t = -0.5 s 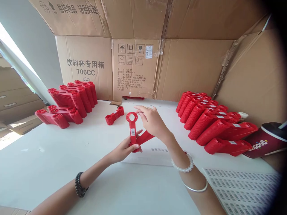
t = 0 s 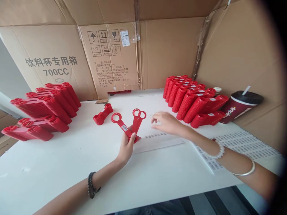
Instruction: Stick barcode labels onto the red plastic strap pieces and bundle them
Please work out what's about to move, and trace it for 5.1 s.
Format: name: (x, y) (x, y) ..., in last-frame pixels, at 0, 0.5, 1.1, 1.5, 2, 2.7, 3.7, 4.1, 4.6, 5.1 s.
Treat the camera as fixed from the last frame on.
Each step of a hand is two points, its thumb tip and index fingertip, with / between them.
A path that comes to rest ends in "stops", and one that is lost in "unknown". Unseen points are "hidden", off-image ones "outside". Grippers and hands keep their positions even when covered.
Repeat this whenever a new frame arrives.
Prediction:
bunch of red plastic straps: (130, 128) (133, 128) (133, 129) (130, 129) (131, 128) (133, 130) (130, 131) (131, 130) (136, 131) (135, 130)
white barcode label: hidden hidden (152, 135) (151, 129) (149, 120) (136, 127) (137, 126) (137, 126) hidden hidden
white barcode label: hidden hidden hidden hidden (150, 102) (133, 107) (123, 104) (127, 99) (127, 99) (130, 104)
left hand: (135, 132)/(134, 127) (137, 132)/(137, 129) (136, 130)/(137, 128) (132, 129)/(135, 130) (133, 129)/(135, 128) (136, 130)/(138, 128) (135, 130)/(137, 128) (134, 131)/(137, 129) (139, 134)/(142, 131) (138, 132)/(141, 128)
right hand: (152, 126)/(152, 124) (147, 132)/(148, 134) (156, 133)/(156, 134) (151, 135)/(143, 127) (150, 119)/(148, 105) (138, 125)/(132, 109) (138, 123)/(125, 108) (138, 117)/(128, 102) (131, 117)/(127, 101) (137, 123)/(131, 106)

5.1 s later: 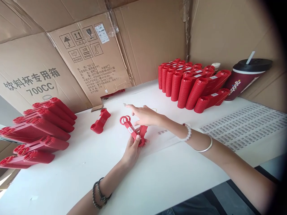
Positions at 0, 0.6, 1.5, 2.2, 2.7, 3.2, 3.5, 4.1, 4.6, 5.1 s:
bunch of red plastic straps: (136, 131) (133, 131) (132, 131) (132, 131) (132, 130) (132, 128) (132, 129) (131, 133) (126, 134) (126, 134)
curled label backing sheet: (158, 141) (158, 141) (158, 141) (158, 141) (158, 141) (158, 141) (158, 141) (148, 152) (144, 154) (143, 151)
white barcode label: (125, 105) (137, 124) (138, 125) (138, 126) (139, 126) (139, 125) (138, 125) (138, 128) (132, 129) (132, 129)
left hand: (139, 133)/(142, 128) (135, 131)/(138, 127) (134, 131)/(137, 127) (134, 131)/(136, 126) (135, 132)/(136, 126) (134, 131)/(136, 127) (134, 131)/(136, 127) (135, 134)/(137, 130) (131, 133)/(133, 135) (130, 133)/(134, 135)
right hand: (136, 123)/(126, 106) (140, 122)/(140, 122) (140, 124)/(141, 125) (141, 125)/(142, 125) (140, 123)/(140, 107) (149, 113)/(151, 104) (160, 134)/(157, 129) (143, 139)/(145, 139) (145, 142)/(147, 143) (146, 141)/(137, 128)

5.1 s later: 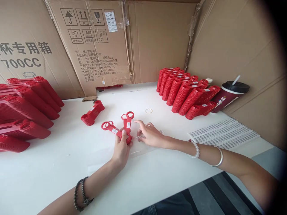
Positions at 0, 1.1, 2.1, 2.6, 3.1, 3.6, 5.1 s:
bunch of red plastic straps: (122, 129) (122, 128) (134, 130) (128, 129) (126, 128) (125, 128) (129, 128)
white barcode label: (128, 125) (130, 125) (135, 127) hidden hidden hidden hidden
white barcode label: hidden hidden (133, 80) (131, 91) (126, 98) (126, 100) (126, 95)
left hand: (126, 129)/(128, 131) (126, 129)/(128, 129) (141, 139)/(142, 138) (131, 130)/(133, 128) (129, 129)/(131, 127) (128, 129)/(130, 127) (133, 132)/(137, 134)
right hand: (139, 139)/(133, 125) (139, 134)/(135, 104) (133, 108)/(132, 81) (135, 114)/(131, 90) (135, 123)/(126, 100) (136, 123)/(126, 103) (137, 111)/(126, 97)

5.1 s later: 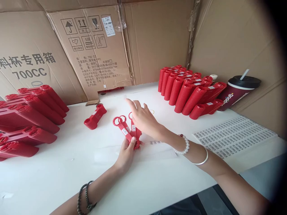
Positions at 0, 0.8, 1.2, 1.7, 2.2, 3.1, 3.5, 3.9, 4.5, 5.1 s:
white barcode label: (125, 98) (129, 111) (131, 106) (130, 107) (135, 98) (133, 117) (134, 127) stops
left hand: (135, 136)/(139, 137) (131, 133)/(134, 131) (130, 132)/(132, 130) (130, 133)/(133, 132) (130, 132)/(132, 133) (133, 133)/(137, 132) stops
right hand: (138, 114)/(126, 100) (135, 127)/(129, 113) (135, 125)/(131, 108) (137, 125)/(130, 109) (136, 118)/(134, 100) (132, 117)/(132, 118) (135, 126)/(135, 127) (136, 125)/(135, 127) (135, 124)/(136, 126) (136, 116)/(140, 107)

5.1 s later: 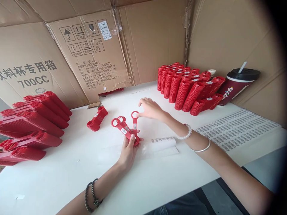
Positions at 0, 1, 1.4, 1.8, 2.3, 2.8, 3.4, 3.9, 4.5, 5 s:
white barcode label: (135, 126) (133, 126) (133, 127) (135, 127) (140, 125) (140, 130) (133, 127) (133, 126) hidden hidden
white barcode label: hidden (141, 112) (142, 132) (142, 137) (145, 140) (146, 138) (138, 95) (126, 97) (125, 104) (134, 124)
left hand: (134, 133)/(137, 131) (133, 132)/(137, 131) (135, 133)/(135, 132) (140, 136)/(137, 134) (144, 139)/(140, 137) (144, 140)/(140, 137) (137, 134)/(136, 133) (138, 134)/(139, 134) (142, 137)/(146, 138) (135, 131)/(138, 132)
right hand: (136, 115)/(140, 106) (142, 113)/(144, 111) (141, 133)/(143, 130) (140, 139)/(141, 136) (145, 139)/(146, 140) (146, 137)/(147, 137) (140, 110)/(140, 100) (135, 109)/(127, 99) (133, 115)/(124, 107) (134, 122)/(135, 123)

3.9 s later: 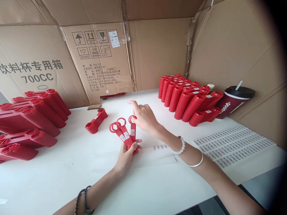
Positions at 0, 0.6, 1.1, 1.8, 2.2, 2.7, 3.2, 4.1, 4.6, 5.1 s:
bunch of red plastic straps: (127, 134) (133, 137) (128, 136) (127, 136) (127, 136) (128, 134) (129, 134) (124, 131) (123, 127) (90, 109)
white barcode label: (128, 103) (127, 110) (134, 130) (134, 133) (134, 133) (135, 131) (135, 132) (129, 128) hidden hidden
left hand: (137, 140)/(137, 141) (141, 144)/(145, 145) (134, 138)/(137, 138) (134, 139)/(137, 140) (134, 138)/(138, 138) (136, 140)/(138, 139) (136, 139)/(140, 141) (131, 138)/(137, 134) (128, 131)/(129, 130) (91, 115)/(88, 115)
right hand: (136, 115)/(129, 104) (134, 121)/(125, 112) (134, 128)/(135, 129) (134, 132)/(136, 132) (135, 130)/(137, 131) (134, 130)/(135, 124) (138, 141)/(134, 117) (123, 109)/(124, 113) (108, 117)/(115, 111) (152, 119)/(151, 120)

